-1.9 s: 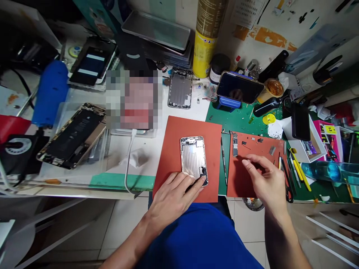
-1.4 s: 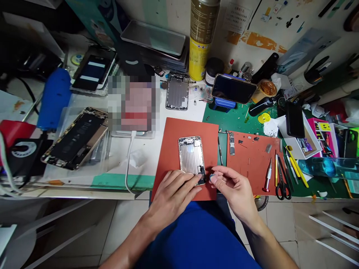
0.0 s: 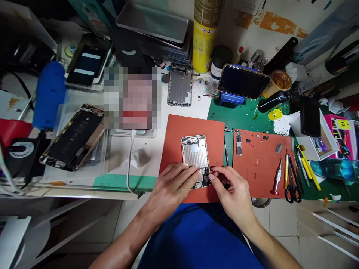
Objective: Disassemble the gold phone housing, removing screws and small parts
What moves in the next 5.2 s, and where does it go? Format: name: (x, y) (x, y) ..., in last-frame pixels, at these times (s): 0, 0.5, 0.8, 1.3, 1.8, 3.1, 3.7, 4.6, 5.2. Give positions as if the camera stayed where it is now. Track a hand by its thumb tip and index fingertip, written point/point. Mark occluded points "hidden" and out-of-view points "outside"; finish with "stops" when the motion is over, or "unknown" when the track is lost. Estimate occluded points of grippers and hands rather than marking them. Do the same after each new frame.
left hand: (192, 177)/(201, 175) (195, 178)/(203, 175) (194, 177)/(203, 174) (198, 171)/(202, 168) (198, 170)/(203, 169) (197, 169)/(203, 169) (198, 170)/(203, 170) stops

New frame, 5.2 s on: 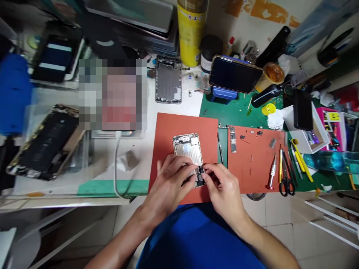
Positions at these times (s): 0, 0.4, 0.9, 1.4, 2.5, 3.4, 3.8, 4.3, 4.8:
left hand: (192, 173)/(198, 169) (193, 173)/(198, 171) (194, 172)/(198, 170) (192, 174)/(199, 169) (190, 173)/(200, 170) (182, 177)/(194, 172) (179, 183)/(194, 175) (191, 191)/(195, 189) (186, 178)/(189, 183)
right hand: (206, 173)/(200, 169) (206, 173)/(200, 169) (206, 174)/(200, 169) (205, 174)/(200, 169) (206, 174)/(201, 169) (259, 159)/(254, 159) (257, 156)/(250, 159) (217, 191)/(210, 188) (192, 189)/(186, 181)

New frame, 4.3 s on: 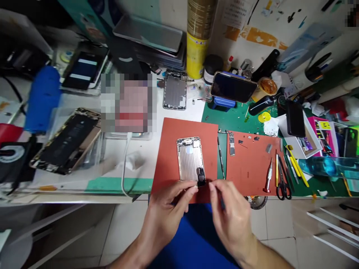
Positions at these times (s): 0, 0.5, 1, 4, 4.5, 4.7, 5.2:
gold phone housing: (191, 162) (191, 162) (191, 161) (196, 179) stops
small black speaker module: (201, 176) (201, 176) (201, 173) (207, 170) stops
long metal tweezers: hidden hidden hidden (270, 194) (237, 193) (234, 190) (231, 189)
left hand: (193, 189)/(197, 187) (189, 176)/(191, 182) (191, 172)/(194, 175) (188, 186)/(200, 178) (200, 173)/(205, 175) stops
right hand: (218, 189)/(211, 185) (195, 187)/(189, 179) (201, 176)/(200, 166) (261, 196)/(263, 194) (223, 191)/(223, 189) (219, 186)/(219, 184) (219, 185)/(216, 183)

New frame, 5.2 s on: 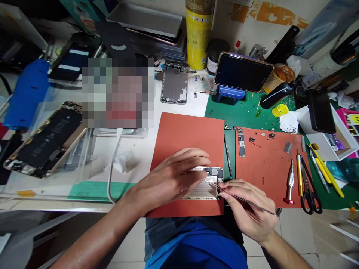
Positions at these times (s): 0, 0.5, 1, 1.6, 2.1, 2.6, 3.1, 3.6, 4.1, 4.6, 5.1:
long metal tweezers: (243, 200) (243, 195) (242, 191) (240, 198) (239, 207) (237, 206) (238, 206) (237, 206) (236, 206) (238, 213) (240, 209)
left hand: (202, 176)/(210, 179) (198, 176)/(206, 180) (196, 176)/(203, 181) (198, 176)/(206, 180) (201, 175)/(204, 179) (203, 176)/(207, 174) (204, 176)/(208, 175) (189, 184)/(198, 181) (192, 186)/(200, 180) (193, 185)/(202, 182) (192, 184)/(202, 182)
right hand: (226, 193)/(223, 192) (225, 189)/(222, 187) (224, 187)/(220, 186) (224, 190)/(219, 188) (225, 194)/(217, 192) (225, 193)/(217, 192) (225, 193)/(217, 193) (225, 192)/(217, 193) (222, 191)/(216, 191) (224, 196)/(217, 196) (225, 193)/(221, 194)

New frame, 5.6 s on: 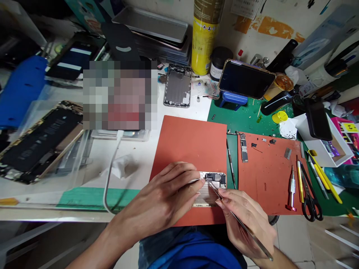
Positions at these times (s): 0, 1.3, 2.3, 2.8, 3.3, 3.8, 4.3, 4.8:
long metal tweezers: (240, 221) (245, 214) (265, 213) (248, 185) (224, 182) (223, 183) (224, 185) (230, 189)
left hand: (194, 191)/(204, 187) (194, 192)/(205, 189) (196, 195)/(205, 185) (197, 197)/(205, 186) stops
right hand: (227, 202)/(220, 201) (229, 200)/(226, 200) (239, 200)/(240, 200) (238, 189)/(230, 183) (218, 183)/(212, 177) (220, 182)/(211, 175) (219, 183)/(212, 178) (225, 190)/(218, 186)

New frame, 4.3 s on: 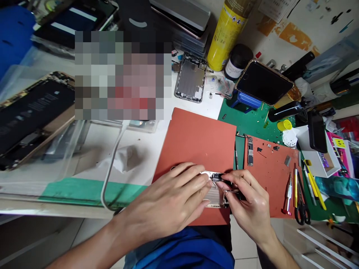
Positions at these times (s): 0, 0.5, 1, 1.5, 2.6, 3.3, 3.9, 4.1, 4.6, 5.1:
long metal tweezers: (232, 187) (239, 192) (279, 249) (295, 241) (259, 216) (255, 208) (258, 208) (258, 207) (259, 203) (258, 202)
left hand: (208, 199)/(211, 185) (207, 199)/(210, 187) (204, 200)/(209, 191) (205, 198)/(212, 189) (202, 198)/(210, 190) (203, 200)/(212, 191) (202, 198)/(214, 191) (201, 198)/(215, 190) stops
right hand: (226, 185)/(221, 178) (233, 192)/(228, 188) (284, 251)/(253, 234) (276, 231)/(253, 222) (233, 204)/(238, 202) (232, 199)/(236, 198) (235, 200)/(238, 200) (235, 198)/(237, 199) (236, 196)/(238, 196) (235, 196)/(238, 196)

